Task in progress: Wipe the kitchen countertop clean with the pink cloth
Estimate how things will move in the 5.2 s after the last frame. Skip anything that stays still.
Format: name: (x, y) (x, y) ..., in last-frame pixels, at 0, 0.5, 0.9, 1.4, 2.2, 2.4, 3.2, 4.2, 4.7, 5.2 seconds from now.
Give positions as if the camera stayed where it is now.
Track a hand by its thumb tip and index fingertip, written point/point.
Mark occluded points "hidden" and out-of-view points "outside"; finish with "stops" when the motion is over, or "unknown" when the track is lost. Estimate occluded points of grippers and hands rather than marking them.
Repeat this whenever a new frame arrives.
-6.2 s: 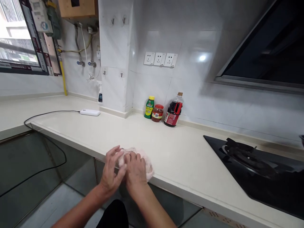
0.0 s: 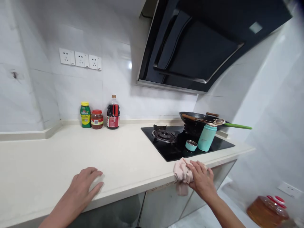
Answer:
pink cloth: (183, 174) (161, 178) (165, 151) (159, 151) (144, 167) (155, 158) (150, 162) (136, 140) (141, 129) (141, 138)
right hand: (181, 170)/(184, 162) (172, 186)/(164, 172) (171, 153)/(172, 143) (161, 150)/(161, 146) (147, 176)/(147, 169) (162, 161)/(159, 155) (156, 168)/(154, 162) (143, 141)/(140, 137) (141, 131)/(143, 127) (145, 142)/(143, 136)

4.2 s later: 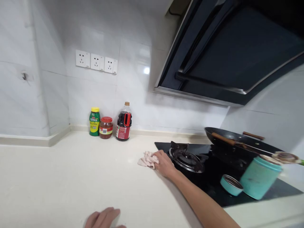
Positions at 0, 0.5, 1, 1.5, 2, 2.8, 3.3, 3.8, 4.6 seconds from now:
pink cloth: (149, 160) (155, 144) (155, 158) (198, 216) (271, 223) outside outside outside outside
right hand: (158, 163)/(154, 156) (155, 146)/(158, 141) (161, 164)/(159, 156) outside/(208, 215) outside/(284, 218) outside outside outside/(281, 223) outside

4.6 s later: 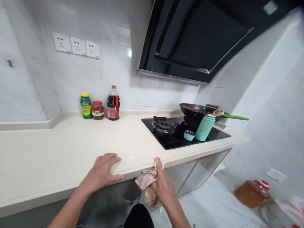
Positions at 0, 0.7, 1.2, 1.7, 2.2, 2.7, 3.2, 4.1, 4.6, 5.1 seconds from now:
pink cloth: (148, 184) (167, 156) (168, 154) (165, 143) (154, 143) (138, 131) (138, 129) (153, 155) (83, 189) (111, 181)
left hand: (121, 175)/(121, 161) (120, 179)/(120, 162) (121, 179)/(121, 162) (120, 180)/(121, 163) (122, 179)/(121, 163) (120, 182)/(121, 163) (121, 182)/(120, 162) (109, 173)/(109, 161) (82, 157)/(90, 155) (85, 159)/(92, 158)
right hand: (156, 179)/(157, 159) (175, 154)/(174, 149) (173, 153)/(173, 152) (166, 145)/(164, 134) (154, 149)/(153, 140) (137, 132)/(140, 126) (139, 131)/(140, 126) (150, 152)/(151, 145) (79, 207)/(74, 190) (118, 188)/(115, 182)

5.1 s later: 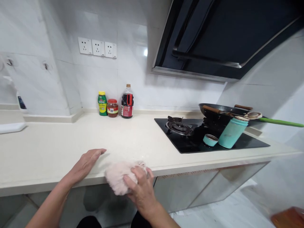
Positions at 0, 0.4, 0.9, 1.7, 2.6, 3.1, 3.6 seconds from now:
pink cloth: (122, 176) (198, 167) (192, 167) (108, 183) (143, 176) (57, 192) (31, 191)
left hand: (99, 152)/(105, 152) (103, 154)/(107, 153) (105, 155)/(108, 154) (115, 195)/(116, 171) (146, 187)/(150, 176) (46, 197)/(50, 187) (28, 202)/(30, 182)
right hand: (128, 185)/(126, 178) (200, 176)/(202, 164) (183, 174)/(189, 161) (115, 198)/(110, 172) (158, 158)/(158, 154) unknown

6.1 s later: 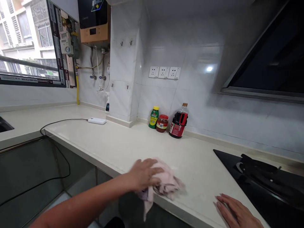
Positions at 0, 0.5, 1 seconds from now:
pink cloth: (161, 181) (112, 141) (173, 172)
left hand: (158, 182)/(162, 171) (116, 132)/(114, 134) (186, 169)/(181, 162)

